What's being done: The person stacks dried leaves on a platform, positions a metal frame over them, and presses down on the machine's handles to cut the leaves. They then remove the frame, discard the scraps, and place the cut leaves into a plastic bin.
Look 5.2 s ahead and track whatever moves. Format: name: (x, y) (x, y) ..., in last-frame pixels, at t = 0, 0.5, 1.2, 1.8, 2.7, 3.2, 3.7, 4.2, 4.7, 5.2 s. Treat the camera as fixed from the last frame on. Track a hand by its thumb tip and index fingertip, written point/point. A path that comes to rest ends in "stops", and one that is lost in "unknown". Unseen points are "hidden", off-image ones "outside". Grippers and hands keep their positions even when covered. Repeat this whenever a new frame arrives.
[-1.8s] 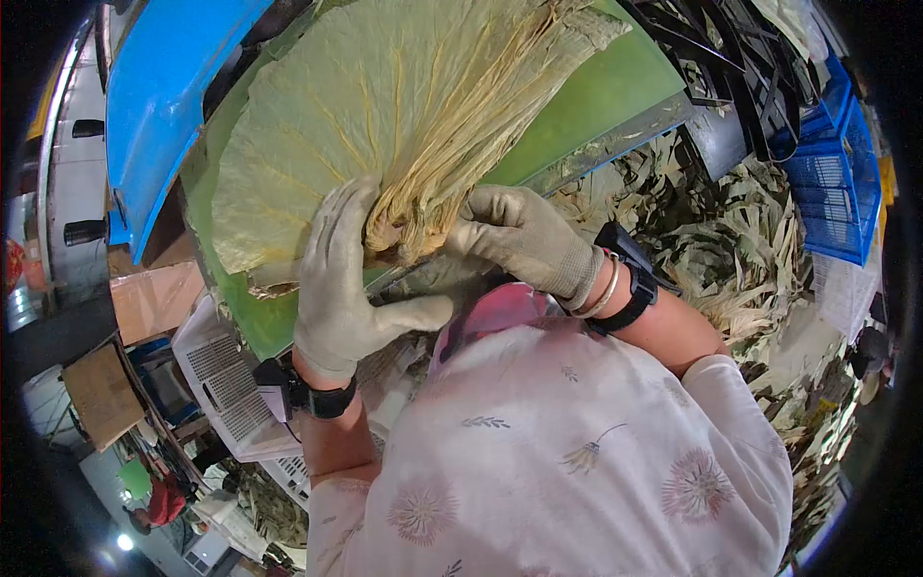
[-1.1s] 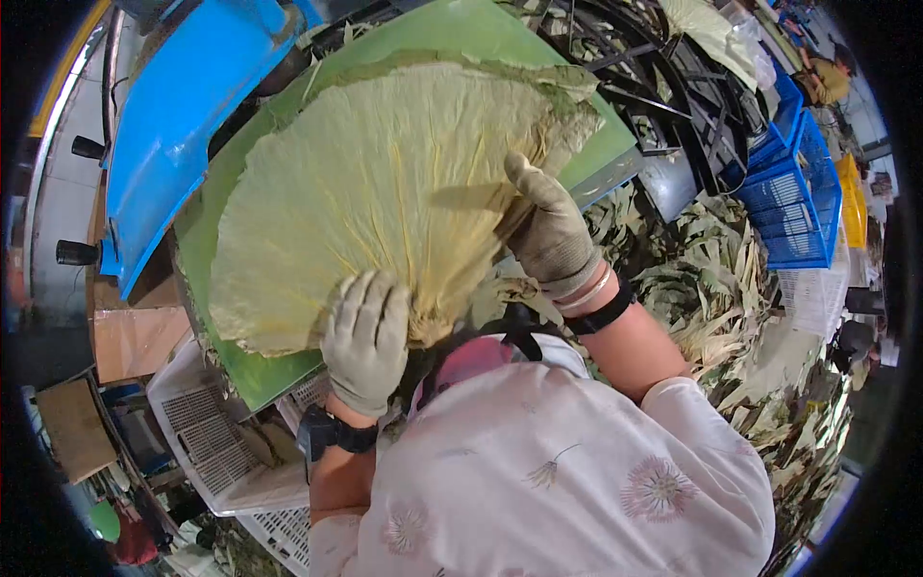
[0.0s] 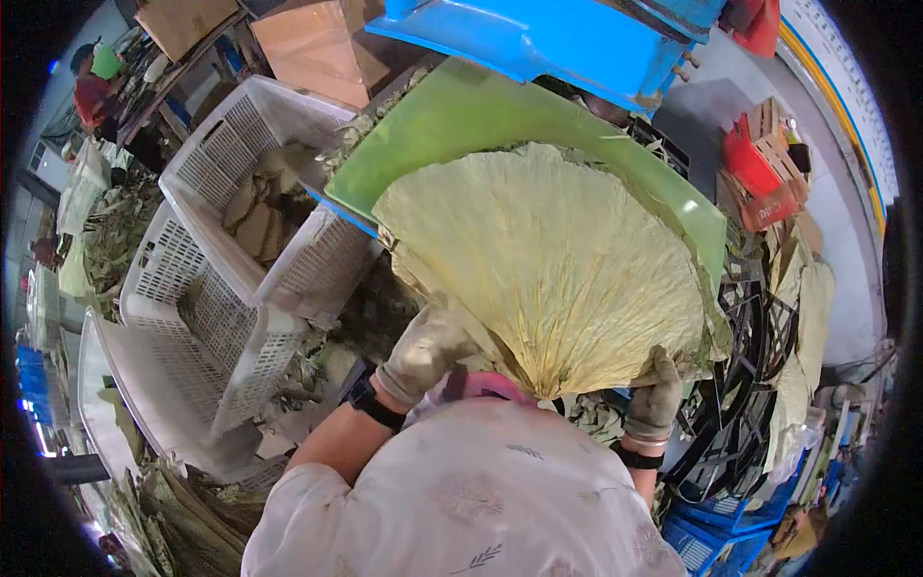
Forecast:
stack of dried lotus leaves: (545, 267) (610, 163) (562, 195) (542, 236) (578, 214) (527, 232) (595, 348) (588, 285) (574, 279) (563, 277)
fan-shaped bunch of dried leaves: hidden hidden hidden hidden (471, 226) (253, 137) (587, 227) (579, 285) hidden hidden
left hand: (452, 324)/(474, 307) (497, 289)/(524, 268) (524, 309)/(540, 292) (516, 324)/(524, 312) (517, 326)/(522, 309) (272, 220)/(270, 205) (475, 299)/(486, 273) (509, 337)/(524, 325) (507, 357)/(524, 358) (486, 328)/(501, 301)
right hand: (663, 355)/(655, 351) (726, 376)/(732, 343) (669, 314)/(640, 285) (570, 359)/(583, 327) (627, 319)/(629, 307) (592, 351)/(590, 345) (562, 373)/(549, 368) (559, 379)/(561, 352) (670, 384)/(640, 354) (644, 373)/(639, 371)

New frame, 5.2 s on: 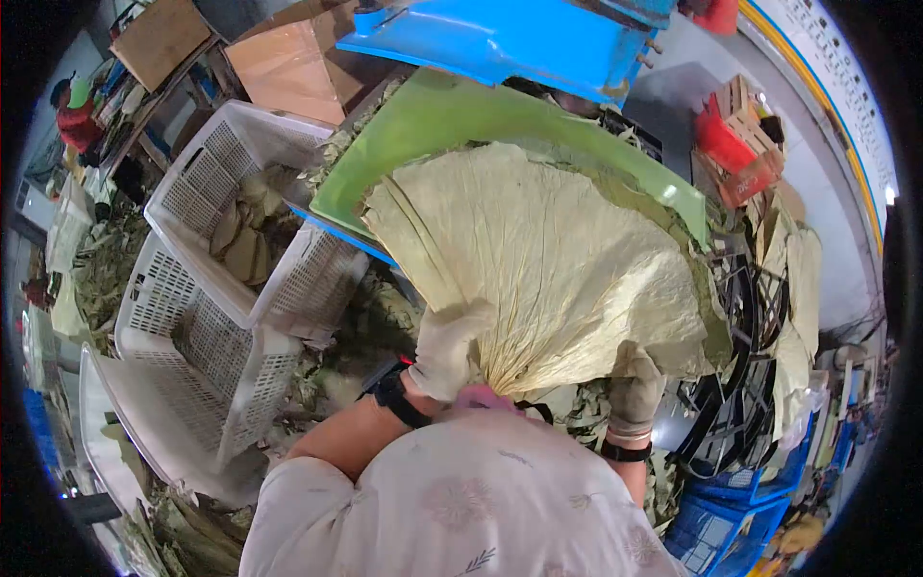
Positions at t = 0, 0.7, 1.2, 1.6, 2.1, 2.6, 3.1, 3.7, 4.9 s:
stack of dried lotus leaves: (548, 267) (589, 143) (603, 116) (605, 141) (568, 234) (546, 224) (540, 209) (565, 208) (524, 191)
small black fan-shaped cutting frame: hidden hidden hidden hidden (733, 328) (733, 328) (733, 328) (733, 328) (731, 301)
left hand: (478, 323)/(490, 296) (470, 220)/(491, 187) (470, 225)/(483, 218) (448, 233)/(469, 219) (417, 245)/(429, 228) (413, 197)/(423, 181) (495, 302)/(523, 255) (523, 300)/(530, 265) (513, 312)/(521, 262)
right hand: (638, 352)/(633, 351) (711, 328)/(705, 282) (738, 345)/(725, 285) (731, 341)/(719, 288) (664, 345)/(648, 316) (644, 269)/(636, 262) (632, 259)/(638, 254) (665, 262)/(646, 257) (721, 333)/(728, 332)

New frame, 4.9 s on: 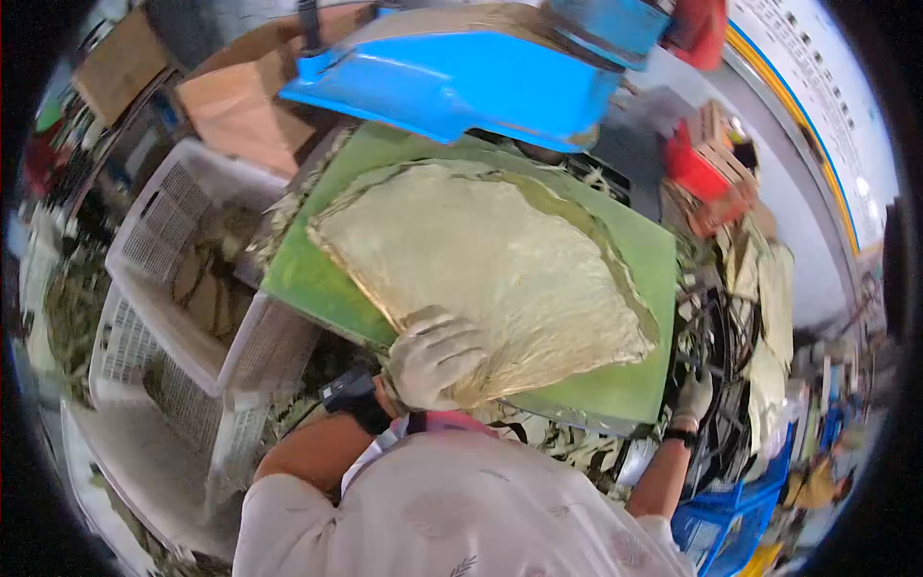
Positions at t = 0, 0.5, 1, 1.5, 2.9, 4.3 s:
stack of dried lotus leaves: (483, 274) (530, 286) (485, 275) (457, 269) (544, 289) (517, 278)
small black fan-shaped cutting frame: (702, 339) (704, 349) (690, 307) (488, 264) (709, 349) (702, 349)
large black fan-shaped cutting frame: (725, 404) (725, 404) (725, 404) (725, 404) (725, 404) (744, 421)
left hand: (477, 401)/(482, 353) (484, 389)/(486, 354) (474, 398)/(478, 354) (467, 390)/(463, 353) (476, 383)/(472, 352) (475, 389)/(465, 353)
right hand: (692, 371)/(699, 368) (693, 373)/(702, 371) (693, 343)/(697, 332) (511, 281)/(513, 259) (700, 364)/(702, 362) (722, 445)/(718, 452)

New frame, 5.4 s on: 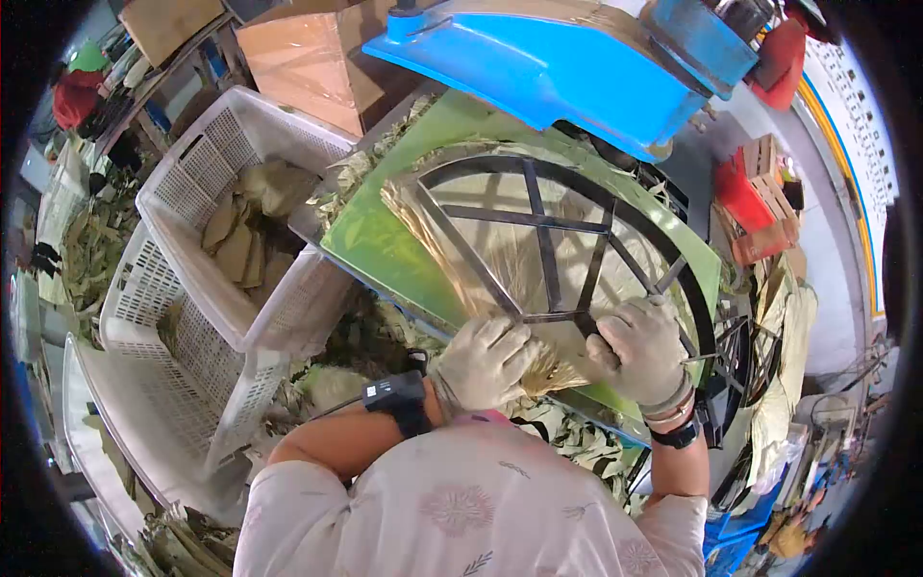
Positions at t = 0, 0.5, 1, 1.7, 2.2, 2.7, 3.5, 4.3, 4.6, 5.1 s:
stack of dried lotus leaves: (534, 260) (530, 257) (540, 264) (539, 261) (525, 260) (525, 258) (535, 272) (554, 245) stops
large black fan-shaped cutting frame: (577, 252) (561, 244) (607, 266) (623, 277) (581, 248) (566, 239) (622, 266) (556, 228) (551, 222) (584, 232)
blue press swing arm with handles: (548, 65) (548, 65) (548, 65) (548, 65) (548, 65) (548, 65) (548, 65) (548, 65) (539, 74) (502, 77)
left hand: (519, 386)/(534, 343) (518, 386)/(537, 342) (536, 380)/(544, 338) (544, 380)/(554, 342) (523, 383)/(543, 333) (528, 384)/(539, 334) (541, 380)/(540, 336) outside outside (417, 5)/outside
right hand: (597, 341)/(607, 336) (573, 332)/(586, 331) (562, 343)/(576, 336) (567, 340)/(570, 333) (566, 328)/(579, 331) (560, 324)/(575, 328) (559, 334)/(569, 330) (558, 323)/(573, 328) (558, 327)/(572, 329) (559, 327)/(573, 318)

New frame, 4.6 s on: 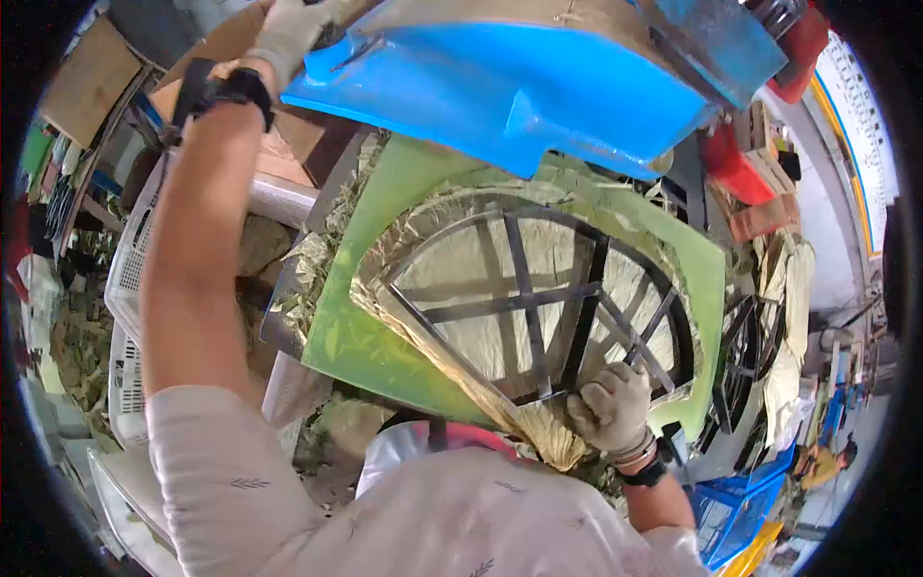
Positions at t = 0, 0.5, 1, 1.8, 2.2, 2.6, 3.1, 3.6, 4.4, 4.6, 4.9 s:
large black fan-shaped cutting frame: (555, 300) (602, 326) (721, 434) (721, 434) (721, 434) (721, 434) (721, 434) (721, 434) (601, 356) (570, 318) (555, 298)
blue press swing arm with handles: (505, 79) (460, 91) (488, 48) (530, 78) (530, 78) (530, 78) (530, 78) (530, 78) (530, 78) (505, 77) (491, 98)
left hand: (340, 2)/(321, 5) (335, 27)/(321, 17) (308, 33)/(287, 30) (688, 498)/(734, 452) (681, 519)/(701, 477) (681, 530)/(710, 496) (669, 535)/(702, 511) (678, 528)/(705, 505) (499, 235)/(480, 154) (350, 46)/outside outside
right hand: (573, 401)/(589, 402) (575, 404)/(588, 392) (705, 447)/(705, 440) (613, 412)/(626, 383) (597, 450)/(604, 425) (601, 460)/(606, 437) (599, 466)/(602, 445) (592, 458)/(593, 437) (652, 389)/(658, 374) (643, 367)/(647, 354) (650, 355)/(651, 346)

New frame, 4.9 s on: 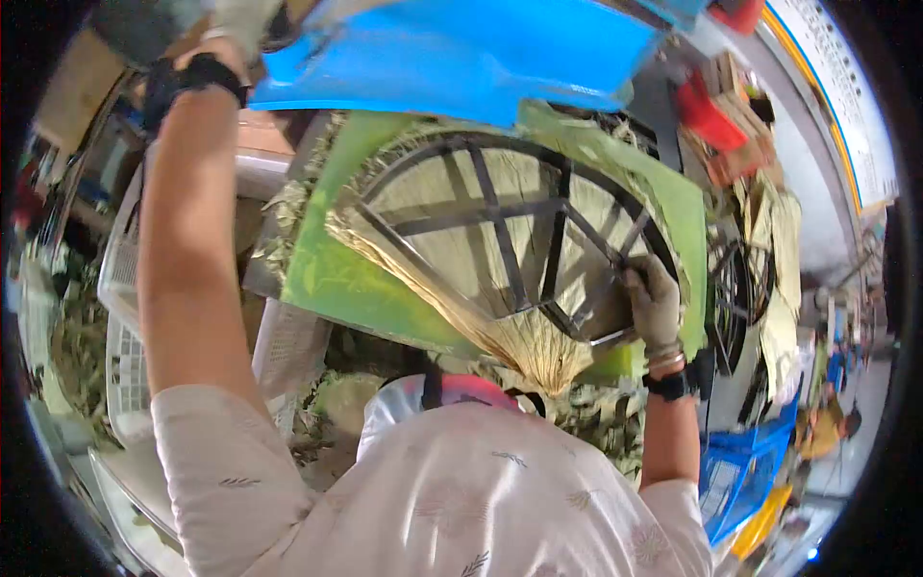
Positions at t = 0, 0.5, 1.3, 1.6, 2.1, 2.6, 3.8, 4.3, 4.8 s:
large black fan-shaped cutting frame: (526, 224) (534, 226) (661, 274) (758, 327) (758, 327) (758, 327) hidden hidden hidden
blue press swing arm with handles: (454, 55) (395, 80) (521, 171) (567, 165) (570, 177) (574, 186) (587, 177) (574, 193) (562, 209)
left hand: outside outside (648, 382)/(628, 276) (441, 216)/(391, 138) (446, 207)/(416, 177) (477, 230)/(521, 242) (491, 191)/(477, 192) unknown
right hand: (630, 274)/(630, 266) (626, 271)/(629, 261) (645, 281)/(650, 268) (731, 397)/(733, 350) (771, 351)/(754, 336) (755, 352)/(739, 331) (765, 346)/(763, 296) unknown

